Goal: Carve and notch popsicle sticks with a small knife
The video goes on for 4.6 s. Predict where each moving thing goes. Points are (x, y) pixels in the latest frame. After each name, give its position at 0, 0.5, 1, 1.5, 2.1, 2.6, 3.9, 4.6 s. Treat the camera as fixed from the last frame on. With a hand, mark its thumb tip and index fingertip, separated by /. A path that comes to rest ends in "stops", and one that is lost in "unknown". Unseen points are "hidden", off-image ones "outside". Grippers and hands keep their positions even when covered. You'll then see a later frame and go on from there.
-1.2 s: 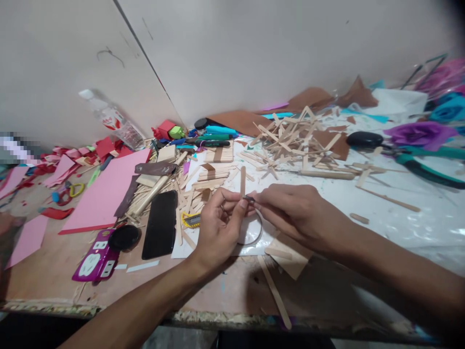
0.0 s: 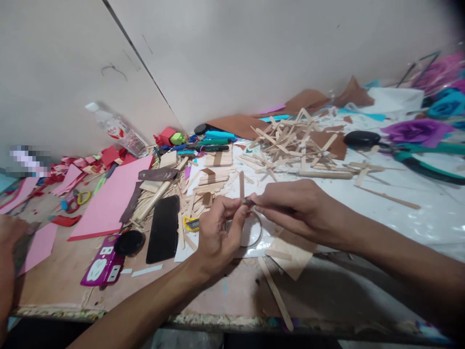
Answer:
wooden popsicle stick: (242, 190) (241, 186) (242, 190) (242, 191) (242, 191) (241, 186) (259, 215) (256, 201)
small carving knife: (251, 203) (249, 200) (248, 202) (248, 203) (249, 202) (251, 198) (278, 200) (290, 186)
left hand: (247, 211)/(244, 206) (247, 201)/(245, 198) (247, 207)/(246, 203) (248, 208)/(247, 208) (248, 207)/(247, 207) (247, 201)/(247, 194) (263, 218)/(263, 224) (256, 210)/(252, 208)
right hand: (261, 210)/(267, 219) (257, 207)/(261, 215) (262, 210)/(267, 220) (262, 212)/(272, 224) (263, 213)/(265, 219) (263, 205)/(264, 209) (263, 213)/(265, 218) (264, 196)/(265, 196)

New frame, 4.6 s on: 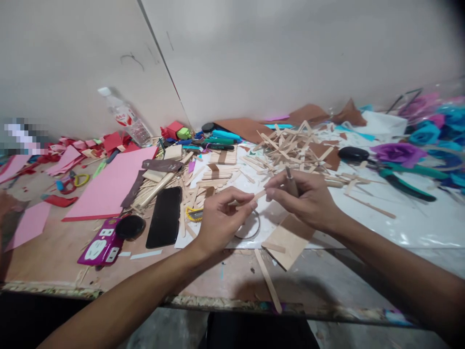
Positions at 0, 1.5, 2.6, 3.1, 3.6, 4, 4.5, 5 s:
wooden popsicle stick: (260, 195) (245, 186) (253, 188) (254, 190) (260, 197) (270, 210) (276, 217) (253, 189)
small carving knife: (291, 184) (276, 180) (256, 199) (256, 200) hidden hidden hidden (259, 198)
left hand: (259, 203)/(256, 202) (249, 192)/(242, 193) (251, 196)/(248, 198) (254, 200)/(252, 208) (251, 211)/(256, 211) (250, 229)/(266, 227) (256, 232)/(265, 236) (257, 204)/(257, 197)
right hand: (268, 191)/(269, 192) (271, 187)/(268, 195) (258, 204)/(269, 220) (258, 205)/(269, 222) (261, 207)/(254, 212) (266, 217)/(264, 224) (269, 217)/(263, 221) (270, 201)/(267, 201)

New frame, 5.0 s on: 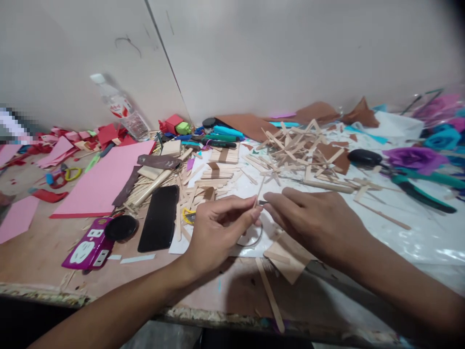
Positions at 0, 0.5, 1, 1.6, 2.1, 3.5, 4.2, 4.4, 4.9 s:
wooden popsicle stick: (259, 194) (259, 195) (260, 198) (261, 200) (262, 200) (268, 202) (258, 198) (260, 195) (262, 194)
small carving knife: (263, 203) (269, 205) (265, 204) (265, 204) (265, 204) (275, 209) (271, 202) (273, 201) (267, 205)
left hand: (262, 212)/(263, 203) (265, 213)/(264, 217) (267, 215)/(266, 217) (270, 214)/(269, 217) (271, 215)/(269, 219) (267, 232)/(270, 236) (264, 211)/(262, 209) (260, 206)/(260, 208) (261, 207)/(259, 208)
right hand: (276, 208)/(272, 206) (280, 209)/(262, 185) (288, 213)/(255, 178) (295, 213)/(256, 178) (296, 214)/(257, 179) (269, 211)/(273, 173) (269, 205)/(264, 181) (276, 203)/(278, 196) (278, 214)/(283, 222)

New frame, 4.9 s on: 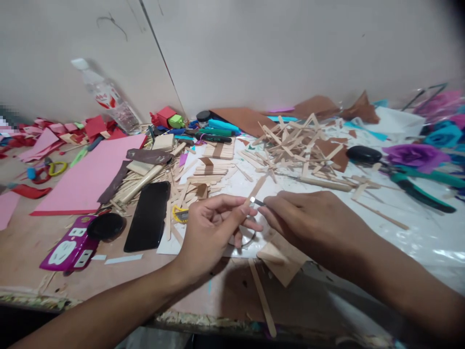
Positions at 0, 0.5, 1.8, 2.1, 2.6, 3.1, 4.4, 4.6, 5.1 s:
wooden popsicle stick: (254, 192) (254, 194) (258, 192) (260, 201) (268, 203) (266, 204) (259, 191) (250, 194) (253, 192)
small carving knife: (260, 204) (258, 208) (258, 201) (267, 209) (270, 214) (269, 215) (265, 204) (262, 199) (259, 202)
left hand: (253, 206)/(251, 207) (257, 212)/(257, 214) (259, 214)/(262, 213) (261, 225)/(266, 233) (261, 238)/(262, 254) (261, 239)/(263, 254) (257, 223)/(259, 228) (253, 212)/(255, 210) (255, 213)/(254, 227)
right hand: (272, 213)/(277, 222) (277, 219)/(277, 229) (263, 207)/(265, 208) (264, 208)/(267, 163) (267, 215)/(271, 170) (267, 215)/(269, 166) (264, 206)/(264, 158) (263, 206)/(261, 192) (270, 212)/(264, 215)

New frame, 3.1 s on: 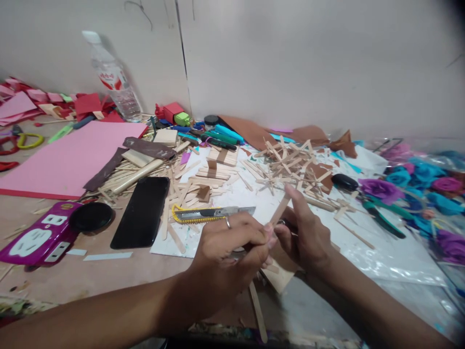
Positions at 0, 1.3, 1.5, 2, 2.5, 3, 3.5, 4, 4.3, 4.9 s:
wooden popsicle stick: (278, 213) (273, 201) (263, 202) (266, 200) (265, 200) (289, 220) (289, 231) (289, 233) (292, 237) (291, 231)
small carving knife: (283, 223) (279, 213) (272, 208) (267, 211) (265, 212) hidden hidden hidden hidden hidden
left hand: (270, 245)/(274, 259) (268, 229)/(271, 234) (265, 219)/(266, 218) (267, 220)/(264, 233) (266, 220)/(261, 234) (277, 229)/(268, 232) (277, 234)/(263, 246) (284, 244)/(265, 250) (281, 242)/(266, 255) (279, 240)/(266, 252)
right hand: (277, 223)/(293, 180) (275, 214)/(285, 172) (273, 214)/(272, 202) (277, 221)/(270, 223) (275, 222)/(269, 227) (283, 226)/(272, 228) (279, 229)/(279, 244) (280, 231)/(273, 241) unknown

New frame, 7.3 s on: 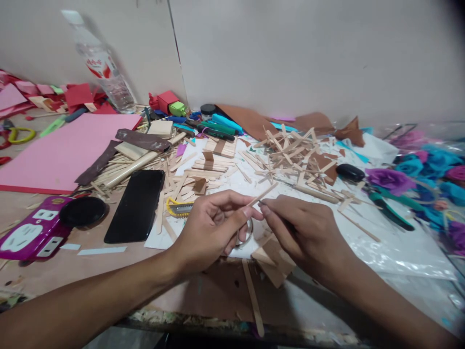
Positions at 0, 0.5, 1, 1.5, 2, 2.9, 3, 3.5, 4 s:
small carving knife: (262, 204) (263, 203) (286, 223) (264, 201) (257, 205) (256, 209) stops
left hand: (257, 207)/(258, 212) (260, 208)/(259, 215) (267, 219)/(255, 221) (260, 209)/(257, 214) (258, 207)/(257, 206) (260, 216)/(254, 214) (262, 219)/(255, 215) (264, 222)/(253, 223) (262, 220)/(252, 218)
right hand: (265, 213)/(265, 226) (267, 213)/(268, 226) (264, 215)/(266, 233) (266, 213)/(268, 225) (267, 212)/(263, 216) (267, 216)/(260, 221) (269, 217)/(262, 222) (273, 220)/(260, 224) (267, 219)/(262, 228)

